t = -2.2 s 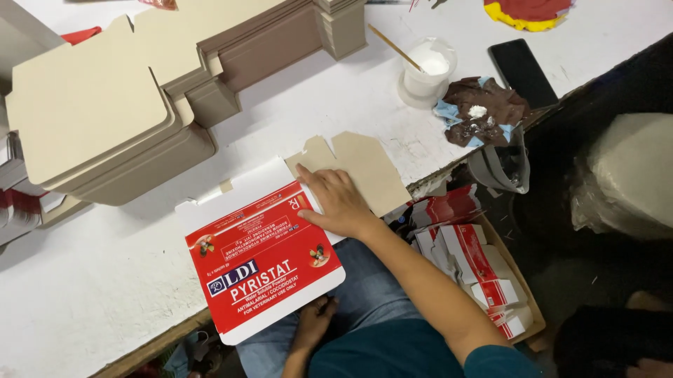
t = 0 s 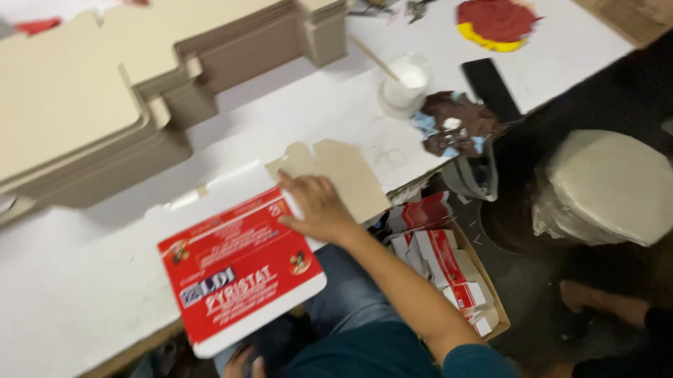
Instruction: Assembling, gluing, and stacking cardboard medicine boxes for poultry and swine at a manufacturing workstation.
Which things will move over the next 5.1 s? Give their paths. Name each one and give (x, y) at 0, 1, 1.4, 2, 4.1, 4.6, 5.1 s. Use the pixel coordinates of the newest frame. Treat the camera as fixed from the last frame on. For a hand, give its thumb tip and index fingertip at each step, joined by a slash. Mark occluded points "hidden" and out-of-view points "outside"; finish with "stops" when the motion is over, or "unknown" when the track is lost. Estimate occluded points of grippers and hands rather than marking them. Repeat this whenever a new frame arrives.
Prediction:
right hand: (280, 226)/(280, 178) (296, 213)/(285, 169) (306, 203)/(287, 192) (306, 199)/(285, 196) unknown

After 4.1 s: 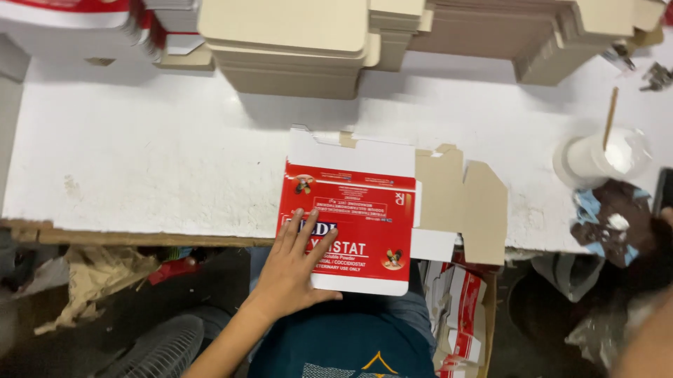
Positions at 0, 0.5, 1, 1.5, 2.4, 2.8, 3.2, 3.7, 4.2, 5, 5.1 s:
red and white Pyristat carton with tan inside: (363, 210) (368, 216) (361, 219) (363, 219) (360, 217) (356, 218) (356, 218) (355, 219) (355, 225) (355, 216) (355, 216)
wooden glue stick: (610, 119) (610, 119) (610, 119) (610, 119) (610, 119) (610, 119) (610, 119) (610, 119) (610, 119) outside outside
left hand: (341, 300)/(335, 231) (332, 244)/(322, 211) (326, 248)/(314, 205) (331, 245)/(311, 205) (329, 245)/(310, 206) (329, 246)/(309, 207) (329, 247)/(309, 207) (337, 241)/(318, 201) (419, 246)/(420, 209) (420, 242)/(419, 205) (419, 241)/(418, 204)

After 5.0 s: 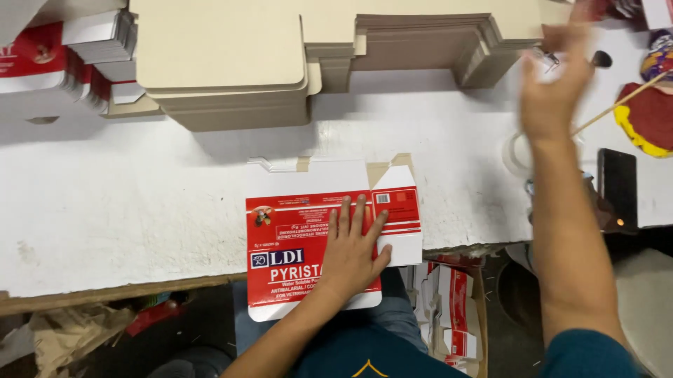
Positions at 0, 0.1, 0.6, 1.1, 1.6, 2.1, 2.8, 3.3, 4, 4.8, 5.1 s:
red and white Pyristat carton with tan inside: (316, 13) (316, 13) (318, 22) (320, 28) (298, 236) (295, 203) (284, 218) (331, 249) (332, 241) stops
wooden glue stick: (620, 103) (600, 116) stops
left hand: (389, 249)/(383, 213) (388, 248)/(382, 212) (386, 248)/(380, 212) (388, 249)/(382, 212) (378, 260)/(370, 238) (381, 254)/(361, 222) (262, 256)/(250, 239) (292, 262)/(272, 227) (291, 266)/(270, 221) (324, 326)/(312, 253) (325, 330)/(310, 255)
right hand: (528, 68)/(569, 25) (424, 54)/(432, 2) unknown

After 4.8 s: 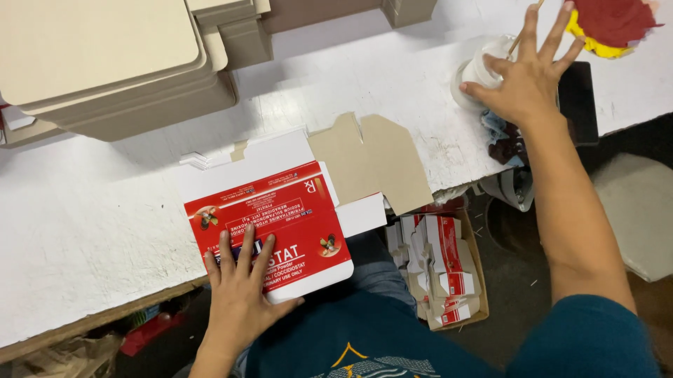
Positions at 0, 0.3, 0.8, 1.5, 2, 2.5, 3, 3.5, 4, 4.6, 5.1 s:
left hand: (300, 304)/(270, 236) (302, 307)/(268, 239) (299, 305)/(264, 244) (301, 308)/(265, 247) (303, 307)/(265, 247) (299, 304)/(266, 246) (299, 306)/(266, 248) (299, 304)/(265, 246) (295, 317)/(252, 235) (260, 248)/(221, 206) (261, 250)/(221, 207)
right hand: (467, 92)/(490, 68) (472, 92)/(496, 68) (516, 78)/(504, 75) (335, 173)/(328, 170) (339, 186)/(334, 185) (403, 160)/(412, 123) (350, 195)/(351, 155) (349, 197)/(349, 157) (346, 203)/(350, 160) (348, 205)/(351, 160) (347, 210)/(350, 161)

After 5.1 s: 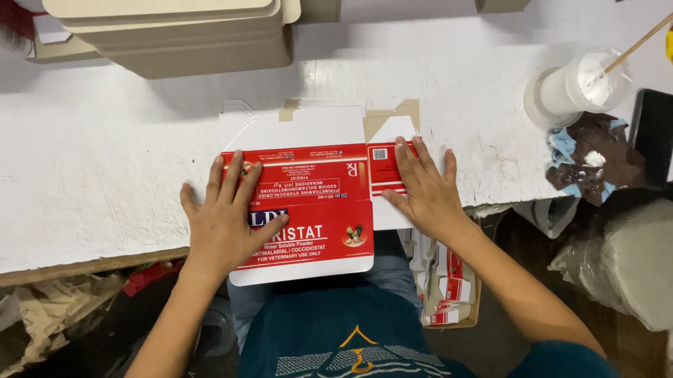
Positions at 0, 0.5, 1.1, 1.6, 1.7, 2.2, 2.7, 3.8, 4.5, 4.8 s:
red and white Pyristat carton with tan inside: (168, 6) (168, 6) outside outside outside (334, 111) (324, 196) stops
left hand: (288, 218)/(256, 165) (369, 162)/(344, 133) outside unknown
right hand: (383, 196)/(399, 145) (382, 194)/(399, 145) (383, 191)/(401, 143) (389, 191)/(403, 145) (397, 191)/(405, 145) (394, 191)/(463, 152) (405, 202)/(412, 148) (401, 177)/(383, 158) (405, 211)/(385, 197) (461, 181)/(467, 146)

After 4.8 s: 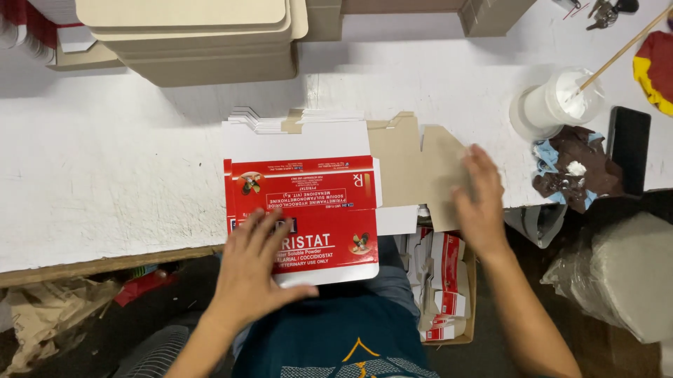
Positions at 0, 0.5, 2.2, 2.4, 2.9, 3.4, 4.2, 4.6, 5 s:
red and white Pyristat carton with tan inside: (195, 11) (195, 11) outside outside (324, 197) (320, 205) (328, 206) stops
left hand: (313, 283)/(284, 217) (287, 224)/(258, 181) outside outside (272, 219)/(253, 174) (274, 225)/(257, 181) (311, 292)/(304, 220) (314, 291)/(293, 222) (312, 288)/(289, 224)
right hand: (456, 189)/(461, 156) (395, 190)/(409, 149) (395, 206)/(406, 160) (389, 207)/(432, 161) (399, 211)/(409, 154) (397, 214)/(409, 157) (530, 126)/(562, 108) (532, 121)/(563, 104) (574, 129)/(565, 120)

